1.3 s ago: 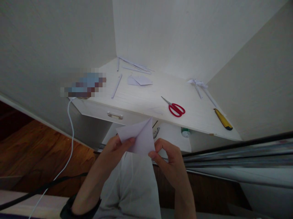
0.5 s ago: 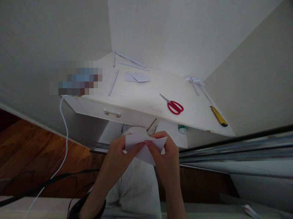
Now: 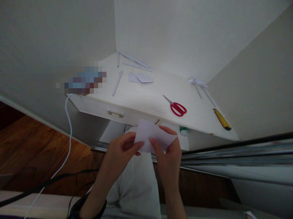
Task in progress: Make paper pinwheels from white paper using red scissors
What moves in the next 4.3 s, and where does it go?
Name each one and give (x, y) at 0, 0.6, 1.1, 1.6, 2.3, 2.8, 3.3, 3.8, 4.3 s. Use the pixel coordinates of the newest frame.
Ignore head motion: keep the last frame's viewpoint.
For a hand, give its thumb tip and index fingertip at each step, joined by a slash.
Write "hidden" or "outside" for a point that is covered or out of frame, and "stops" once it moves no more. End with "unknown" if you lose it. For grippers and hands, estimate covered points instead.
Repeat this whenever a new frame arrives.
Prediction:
folded white paper: (151, 135) (149, 141) (156, 139) (147, 142) (152, 143) (163, 143) stops
left hand: (145, 143)/(145, 136) (148, 144)/(148, 135) (154, 153)/(156, 144) (146, 140)/(149, 143) (147, 148)/(150, 146) (150, 147)/(147, 146) (150, 146)/(149, 146) stops
right hand: (153, 137)/(159, 129) (161, 144)/(151, 135) (165, 138)/(162, 134) (160, 148)/(150, 137) (149, 151)/(152, 140) (154, 148)/(156, 141) stops

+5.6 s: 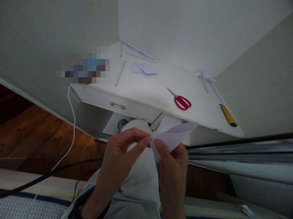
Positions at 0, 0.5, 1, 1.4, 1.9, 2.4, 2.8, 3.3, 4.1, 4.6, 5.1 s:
folded white paper: (169, 138) (164, 142) (159, 140) (158, 142) (156, 134) (167, 150) (172, 140) (172, 138) (161, 145) (158, 150) (156, 145)
left hand: (149, 139)/(152, 142) (146, 137)/(148, 140) (144, 137)/(144, 141) (142, 138)/(143, 143) (140, 136)/(144, 137) (151, 155)/(158, 159) (154, 145)/(160, 134) (154, 144)/(155, 144) (145, 140)/(146, 142) (144, 140)/(145, 144) (143, 140)/(143, 143)
right hand: (156, 140)/(159, 136) (169, 133)/(172, 138) (175, 130)/(177, 130) (182, 130)/(178, 134) (184, 133)/(169, 140) (161, 153)/(158, 147) (162, 142)/(163, 134) (160, 141)/(162, 137) (168, 138)/(173, 141) (178, 134)/(175, 143) (183, 131)/(174, 130)

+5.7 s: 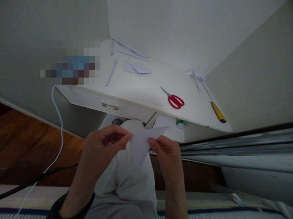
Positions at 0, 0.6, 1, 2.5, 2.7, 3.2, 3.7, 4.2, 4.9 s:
folded white paper: (142, 142) (142, 134) (138, 132) (146, 136) (144, 133) (155, 131) (173, 131) (154, 135) (141, 137)
left hand: (133, 137)/(131, 140) (127, 134)/(125, 135) (126, 132)/(124, 135) (143, 144)/(143, 145) (143, 143)/(141, 144) (141, 143)/(136, 147) (132, 141)/(130, 142) (144, 148)/(143, 162) (134, 147)/(132, 162)
right hand: (149, 139)/(146, 142) (144, 142)/(144, 154) (138, 149)/(138, 154) (150, 139)/(155, 138) (142, 142)/(145, 141) (153, 138)/(155, 140) (169, 137)/(167, 144) (150, 143)/(150, 147) (157, 142)/(155, 147)

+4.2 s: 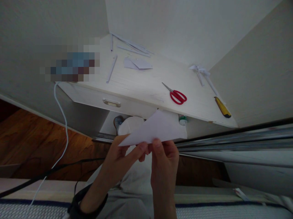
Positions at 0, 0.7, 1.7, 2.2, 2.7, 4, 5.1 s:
folded white paper: (156, 130) (143, 133) (152, 131) (152, 129) (133, 129) (104, 110) (105, 112)
red-handled scissors: (174, 94) (174, 94) (174, 94) (174, 94) (174, 94) (173, 95) (146, 148)
left hand: (146, 143)/(146, 156) (137, 142)/(135, 157) (129, 140)/(130, 140) unknown
right hand: (153, 137)/(152, 142) (159, 137)/(157, 142) (145, 140)/(149, 142) (144, 136)/(144, 139) (153, 138)/(154, 144) (173, 96)/(175, 93) (152, 157)/(142, 149)

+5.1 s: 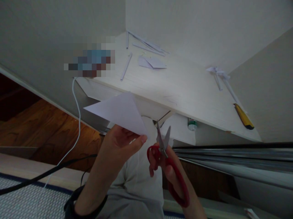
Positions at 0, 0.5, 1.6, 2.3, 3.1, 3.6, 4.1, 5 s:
folded white paper: (120, 111) (122, 112) (125, 114) (125, 114) (125, 115) (122, 116) (122, 117) (126, 114)
red-handled scissors: (164, 157) (158, 166) (157, 165) (156, 164) (156, 164) stops
left hand: (148, 135)/(141, 128) (149, 138)/(142, 129) stops
right hand: (168, 168)/(154, 154) (155, 173)/(151, 165) (154, 170)/(151, 164) (154, 170)/(151, 167) (153, 167)/(149, 165) stops

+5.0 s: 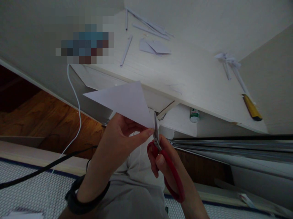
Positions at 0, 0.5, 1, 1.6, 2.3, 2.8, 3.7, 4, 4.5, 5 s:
folded white paper: (127, 102) (128, 101) (128, 101) (127, 101) (131, 101) (130, 102) (133, 101) (130, 102) stops
left hand: (155, 128)/(145, 118) (154, 130)/(144, 119) (151, 127)/(146, 118) (153, 127)/(145, 118) (154, 124)/(149, 120) (152, 124)/(149, 119) (152, 124)/(150, 120) stops
right hand: (156, 155)/(153, 155) (154, 157)/(154, 156) (154, 154)/(154, 155) (156, 157)/(155, 157) (152, 155)/(157, 155) (155, 155)/(156, 157) (154, 155)/(155, 156) (153, 155)/(155, 158) (152, 154)/(154, 157) (150, 154)/(154, 157)

